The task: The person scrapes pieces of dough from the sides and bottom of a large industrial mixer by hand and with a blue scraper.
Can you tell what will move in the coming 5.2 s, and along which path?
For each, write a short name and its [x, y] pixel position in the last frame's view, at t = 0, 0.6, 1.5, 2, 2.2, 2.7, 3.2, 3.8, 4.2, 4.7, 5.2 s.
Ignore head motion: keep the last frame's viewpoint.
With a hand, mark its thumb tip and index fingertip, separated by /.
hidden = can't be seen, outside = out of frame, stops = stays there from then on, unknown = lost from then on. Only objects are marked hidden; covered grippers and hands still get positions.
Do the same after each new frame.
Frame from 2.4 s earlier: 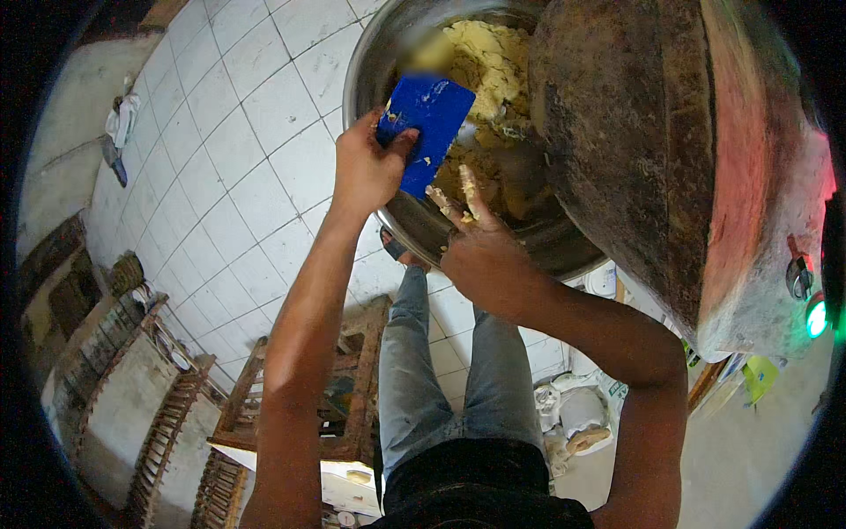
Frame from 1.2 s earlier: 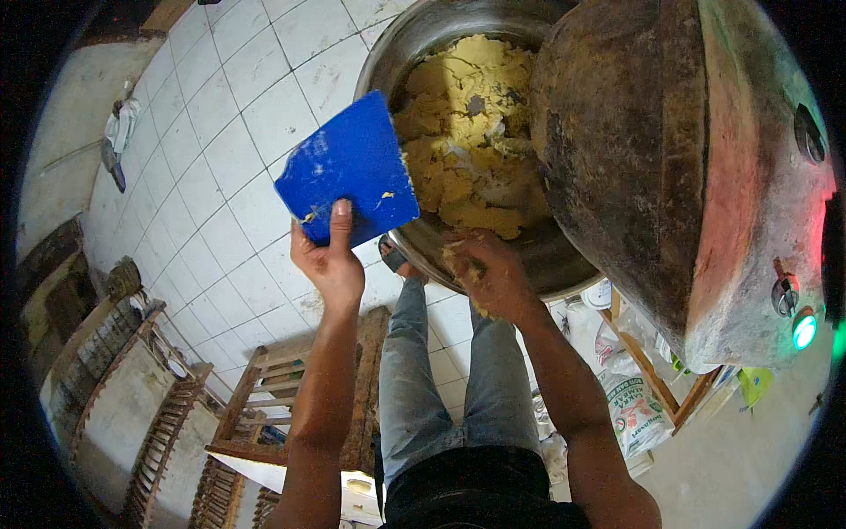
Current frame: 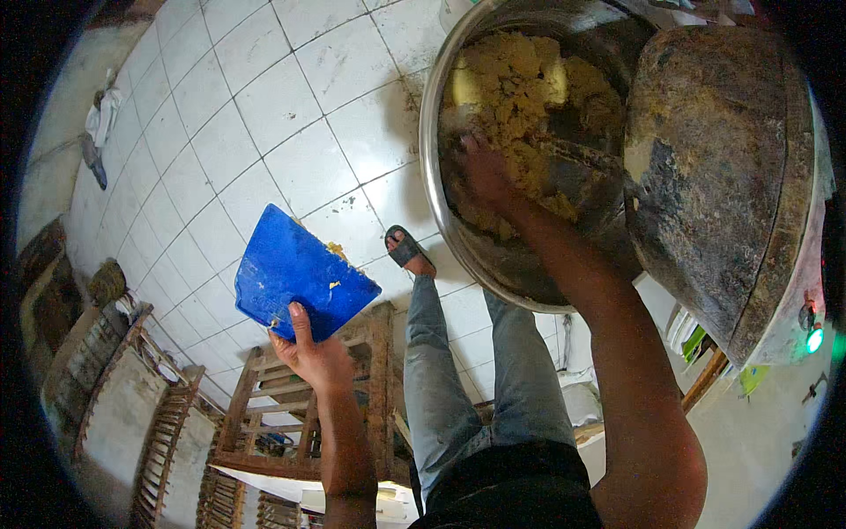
blue plastic dough scraper: [297, 278] [288, 272] [275, 274] [269, 275] [265, 285] [243, 299] [240, 298] [257, 290] [261, 311] [251, 315] [263, 310]
yellow dough: [516, 119] [519, 115] [530, 121] [513, 129] [521, 131] [517, 137] [520, 137] [534, 144] [515, 177] [514, 174] [507, 163]
left hand: [294, 304]/[284, 294] [279, 304]/[271, 293] [270, 311]/[259, 299] [267, 311]/[253, 299] [257, 323]/[243, 310] [239, 335]/[227, 320] [235, 335]/[222, 317] [247, 336]/[232, 317] [255, 353]/[235, 331] [246, 354]/[228, 333] [258, 349]/[240, 330]
right hand: [453, 179]/[446, 156] [435, 171]/[436, 147] [439, 157]/[432, 133] [438, 165]/[434, 148] [450, 171]/[447, 149] [475, 181]/[470, 155] [489, 190]/[483, 161] [470, 169]/[474, 153] [492, 198]/[493, 170] [513, 202]/[513, 175] [494, 215]/[482, 191]

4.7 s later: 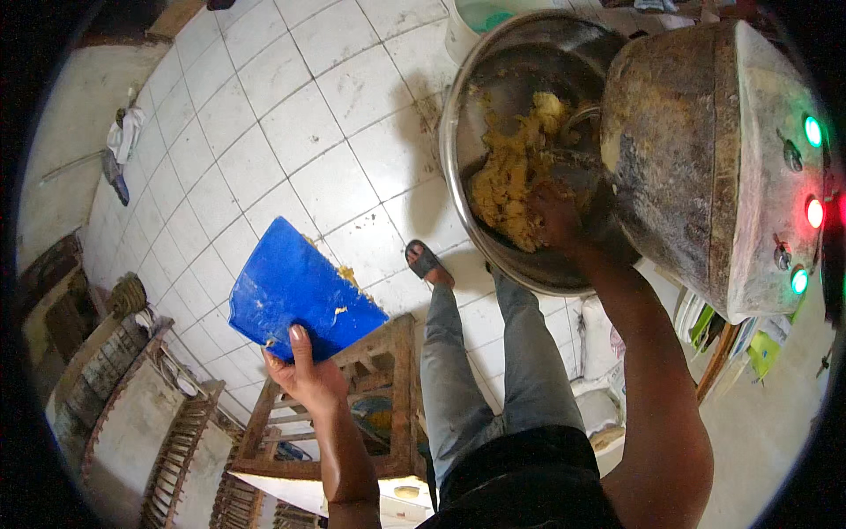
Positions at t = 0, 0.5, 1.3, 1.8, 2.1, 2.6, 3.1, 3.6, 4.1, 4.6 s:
blue plastic dough scraper: [299, 294] [309, 291] [330, 310] [410, 303] [496, 273] [523, 230] [462, 187] [511, 240] [477, 194] [477, 204]
yellow dough: [516, 179] [509, 170] [497, 143] [600, 131] stops
left hand: [293, 326]/[276, 311] [303, 323]/[286, 310] [326, 344]/[310, 331] [407, 333]/[391, 319] [494, 302]/[475, 290] [507, 252]/[496, 253] [446, 218]/[428, 208] [503, 266]/[500, 249] [466, 274]/[395, 199] [464, 217]/[462, 215]
right hand: [519, 207]/[518, 183] [503, 220]/[491, 199] [518, 235]/[500, 209] [530, 244]/[514, 207] [542, 262]/[530, 229] [560, 196]/[546, 181] [545, 214]/[535, 198] [573, 205]/[533, 197] [544, 229]/[534, 211] [524, 285]/[509, 248]

